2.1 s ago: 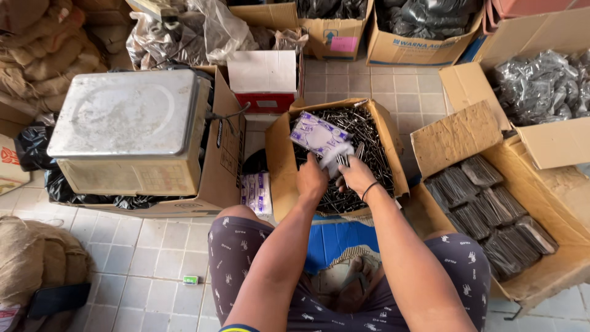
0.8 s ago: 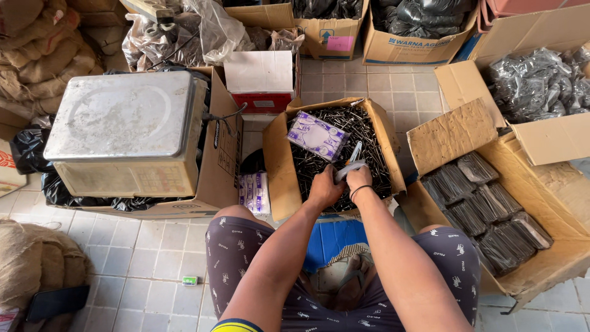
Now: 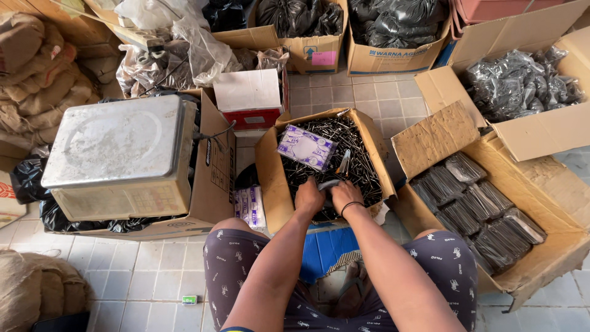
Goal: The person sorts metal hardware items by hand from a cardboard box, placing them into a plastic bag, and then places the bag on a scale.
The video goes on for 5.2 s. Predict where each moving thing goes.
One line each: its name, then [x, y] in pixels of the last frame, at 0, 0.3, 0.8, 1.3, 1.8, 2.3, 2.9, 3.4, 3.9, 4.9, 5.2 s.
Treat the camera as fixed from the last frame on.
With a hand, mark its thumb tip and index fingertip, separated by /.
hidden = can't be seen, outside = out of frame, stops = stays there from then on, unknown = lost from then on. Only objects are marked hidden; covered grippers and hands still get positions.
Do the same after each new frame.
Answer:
left hand: [322, 189]/[314, 183] [320, 189]/[312, 186] [310, 183]/[304, 183] [311, 183]/[300, 182] [315, 185]/[296, 180] [318, 185]/[302, 180] [338, 162]/[333, 162] [348, 170]/[351, 172] [339, 160]/[340, 161] [337, 168]/[337, 178] [341, 171]/[343, 183]
right hand: [336, 193]/[334, 196] [335, 190]/[331, 194] [351, 201]/[350, 190] [346, 203]/[340, 193] [346, 205]/[345, 208] [356, 200]/[352, 202] [352, 173]/[351, 175] [352, 168]/[349, 170] [339, 164]/[338, 168] [338, 154]/[339, 156] [346, 155]/[346, 157]

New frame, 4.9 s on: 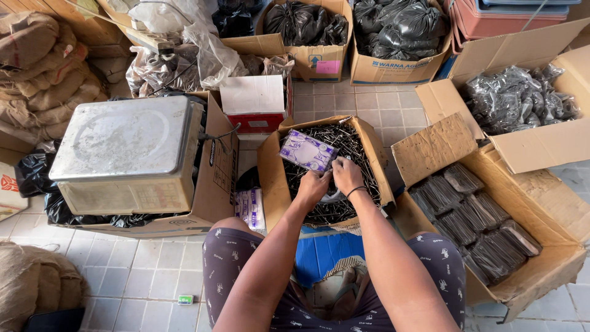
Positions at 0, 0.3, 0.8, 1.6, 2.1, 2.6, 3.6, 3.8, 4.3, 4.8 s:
bunch of dark metal nails: [333, 170] [337, 172] [346, 166] [329, 174] [335, 160] [337, 159] [331, 179] [328, 190] hidden hidden
left hand: [333, 172]/[333, 183] [336, 175]/[338, 187] [346, 180]/[348, 180] [328, 165]/[327, 176] [331, 159]/[330, 169] [327, 157]/[331, 158] [323, 189]/[297, 187] [319, 188]/[295, 187] [321, 194]/[312, 192] [319, 194]/[308, 192]
right hand: [334, 159]/[335, 161] [341, 160]/[342, 163] [348, 154]/[355, 158] [332, 155]/[336, 158] [326, 161]/[331, 159] [331, 158]/[336, 163] [329, 177]/[333, 180] [331, 191]/[330, 187] [332, 199]/[331, 199] [359, 207]/[356, 197]

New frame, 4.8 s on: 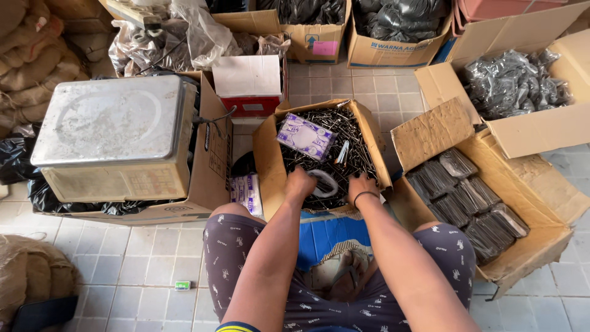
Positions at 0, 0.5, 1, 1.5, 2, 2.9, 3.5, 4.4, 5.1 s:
left hand: [313, 176]/[302, 175] [309, 171]/[305, 172] [306, 173]/[299, 173] [314, 175]/[305, 175] [311, 165]/[303, 166] [338, 144]/[341, 164] [337, 149]/[339, 164] [337, 151]/[341, 157] [343, 143]/[344, 149]
right hand: [353, 190]/[350, 180] [348, 192]/[343, 181] [352, 192]/[343, 183] [357, 184]/[349, 181] [361, 169]/[360, 171] [337, 154]/[337, 148] [346, 133]/[346, 137] [343, 133]/[348, 140] [345, 127]/[348, 128]

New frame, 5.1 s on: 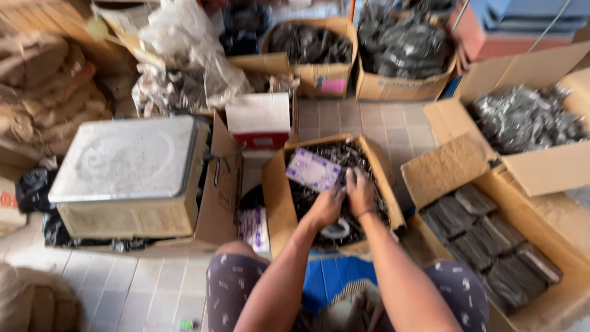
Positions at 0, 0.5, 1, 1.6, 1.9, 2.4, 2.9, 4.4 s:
small clear plastic bag: [336, 228] [336, 228] [336, 228] [327, 240] [325, 234] [323, 230] [323, 226] [326, 226]
bunch of dark metal nails: [345, 184] [330, 195] [334, 191] [329, 224] [323, 226] [320, 218] hidden hidden
left hand: [346, 188]/[347, 193] [321, 200]/[323, 209] [322, 192]/[327, 209] [322, 227]/[314, 228] [316, 226]/[311, 226] [322, 229]/[315, 224] [320, 223]/[311, 219] [311, 225]/[309, 221]
right hand: [348, 170]/[352, 170] [322, 195]/[323, 193] [323, 191]/[326, 195] [324, 225]/[326, 216] [326, 234]/[324, 223] [322, 219]/[323, 209] [336, 228]/[333, 230] [337, 233]/[340, 234]

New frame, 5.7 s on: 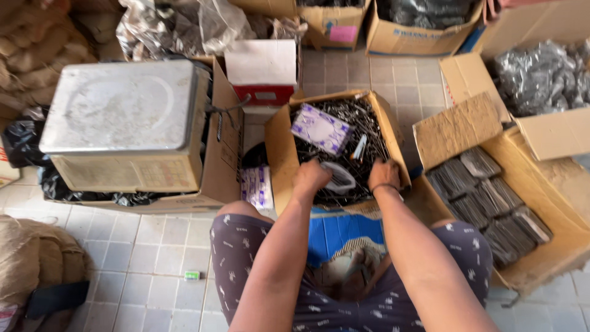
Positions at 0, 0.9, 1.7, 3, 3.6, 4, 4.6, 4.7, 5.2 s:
bunch of dark metal nails: hidden hidden [329, 147] [276, 146] [300, 147] [312, 151] [335, 141] [334, 142] [336, 149]
left hand: [329, 170]/[318, 170] [334, 163]/[323, 159] [335, 144]/[337, 143] [266, 143]/[280, 161] [297, 131]/[306, 149] [289, 126]/[300, 137] [330, 141]/[333, 150] [335, 145]/[336, 155] [338, 158]/[334, 157]
right hand: [378, 169]/[381, 161] [373, 168]/[378, 159] [376, 155]/[377, 161] [272, 150]/[270, 131] [299, 138]/[289, 125] [328, 143]/[314, 134] [345, 127]/[326, 140] [349, 127]/[329, 138] [329, 147]/[332, 149]

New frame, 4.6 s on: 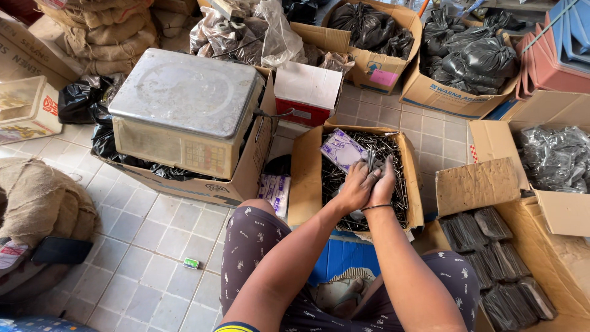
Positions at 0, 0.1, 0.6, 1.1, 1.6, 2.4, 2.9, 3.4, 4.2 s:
small clear plastic bag: [356, 215] [356, 215] [356, 215] [356, 215] [356, 215] [357, 200] [354, 197] [350, 197] [359, 198]
bunch of dark metal nails: [372, 162] [370, 162] [370, 170] [355, 169] [361, 185] [367, 178] [360, 195] hidden hidden
left hand: [366, 161]/[366, 171] [370, 166]/[367, 176] [370, 179]/[365, 177] [351, 156]/[345, 159] [355, 171]/[361, 160] [356, 185]/[341, 176] [347, 188]/[339, 184] [347, 187]/[343, 182] [349, 188]/[337, 173]
right hand: [385, 150]/[365, 158] [389, 151]/[368, 157] [365, 166]/[366, 169] [357, 168]/[356, 174] [356, 192]/[361, 190] [363, 181]/[366, 179] [359, 198]/[358, 198] [359, 204]/[361, 206] [383, 218]/[384, 216]

